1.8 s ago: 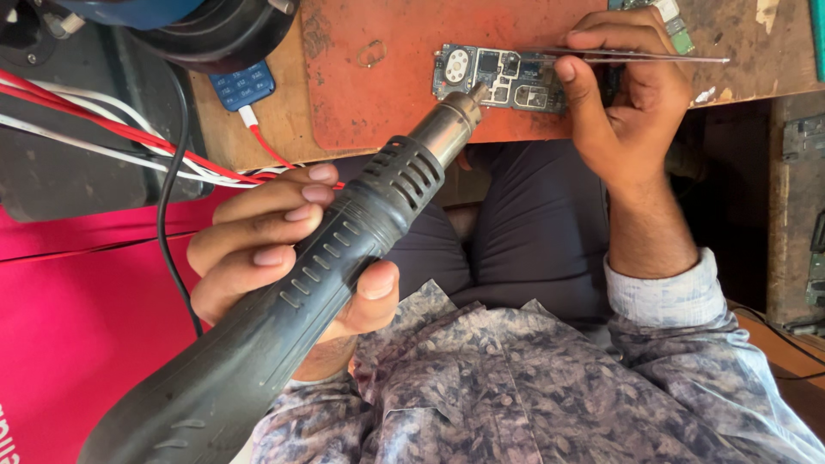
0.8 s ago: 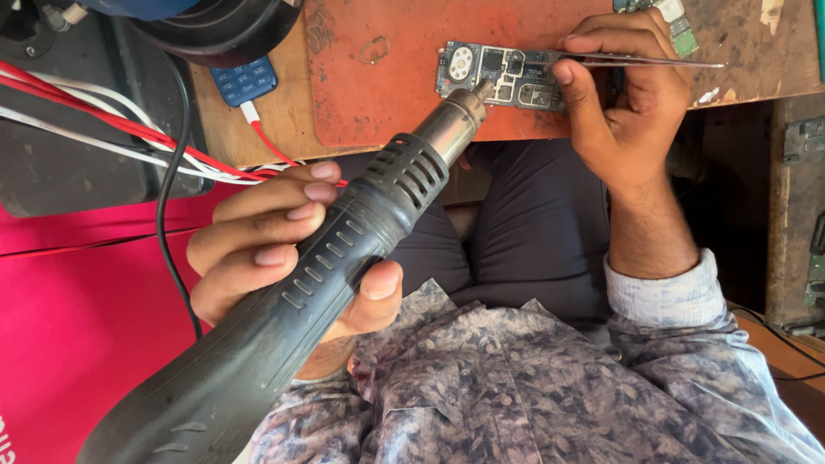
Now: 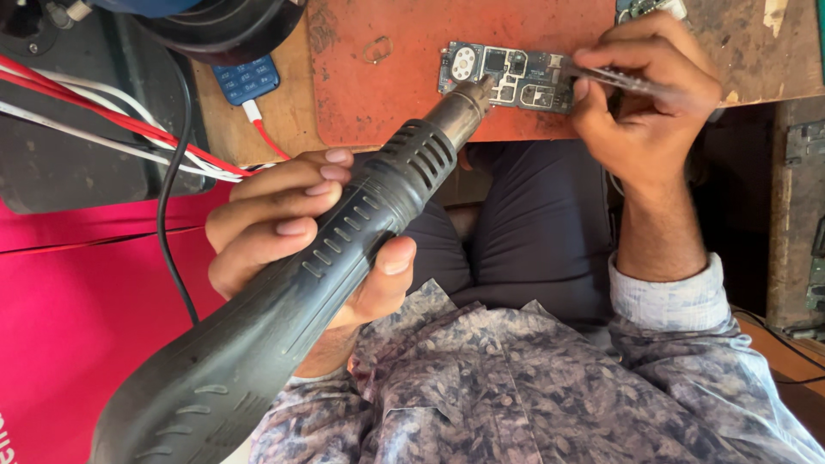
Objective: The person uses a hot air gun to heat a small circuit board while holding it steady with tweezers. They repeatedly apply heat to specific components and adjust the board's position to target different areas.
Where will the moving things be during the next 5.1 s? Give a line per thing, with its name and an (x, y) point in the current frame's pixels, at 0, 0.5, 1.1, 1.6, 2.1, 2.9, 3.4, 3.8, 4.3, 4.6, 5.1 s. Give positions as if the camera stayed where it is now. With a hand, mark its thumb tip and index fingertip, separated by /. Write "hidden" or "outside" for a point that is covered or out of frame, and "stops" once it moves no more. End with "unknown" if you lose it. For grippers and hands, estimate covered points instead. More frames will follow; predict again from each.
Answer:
black hot air gun: (314, 268) (341, 249) stops
metal tweezers: (638, 85) (636, 70) (635, 68) (637, 70) (632, 70) (628, 71) (636, 70) stops
left hand: (412, 242)/(296, 221) (449, 210)/(345, 177) (454, 209)/(352, 176) stops
right hand: (585, 76)/(593, 51) (586, 70)/(614, 55) (583, 69)/(609, 57) (586, 67)/(612, 54) (579, 66)/(606, 56) (576, 67)/(603, 56) (583, 63)/(612, 54) stops

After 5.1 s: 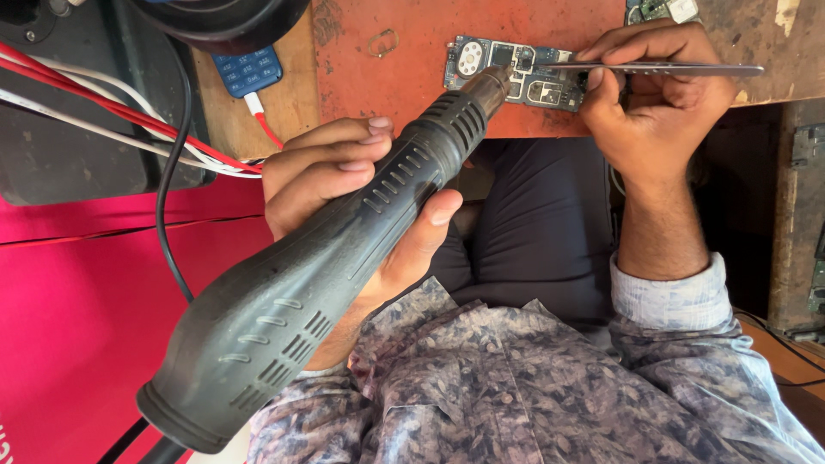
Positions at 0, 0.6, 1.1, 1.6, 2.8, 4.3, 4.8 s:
black hot air gun: (346, 240) (346, 240) (346, 240) (344, 240) (353, 234) (352, 237) (358, 229)

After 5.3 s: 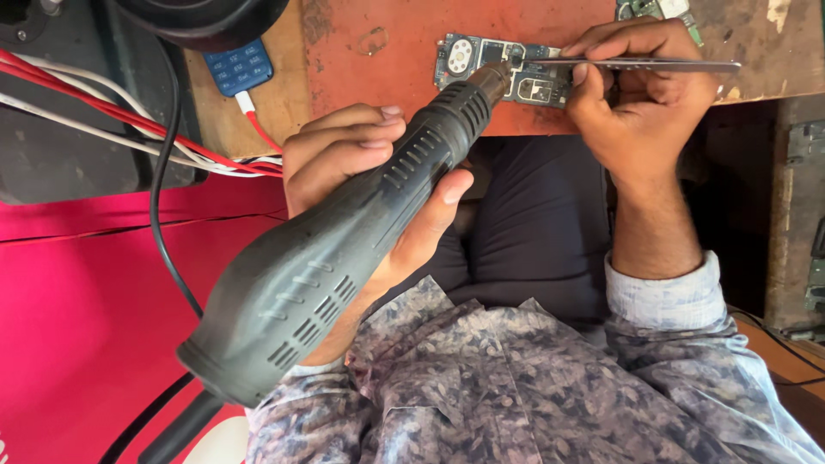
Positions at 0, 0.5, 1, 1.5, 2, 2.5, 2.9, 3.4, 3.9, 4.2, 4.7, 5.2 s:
black hot air gun: (369, 217) (411, 119) (516, 11) (525, 7) (519, 5) (505, 8) (505, 9) (508, 8) (497, 9) stops
left hand: (469, 174)/(380, 145) (514, 114)/(516, 73) (563, 39)/outside (567, 40)/outside (563, 35)/outside (562, 34)/outside (562, 33)/outside (559, 28)/outside (562, 31)/(499, 1) stops
right hand: (580, 59)/(607, 45) (580, 59)/(605, 42) (571, 55)/(588, 50) (568, 60)/(584, 52) (569, 58)/(585, 45) (568, 61)/(586, 51) (569, 60)/(585, 51) (569, 59)/(585, 52) (570, 58)/(586, 51) stops

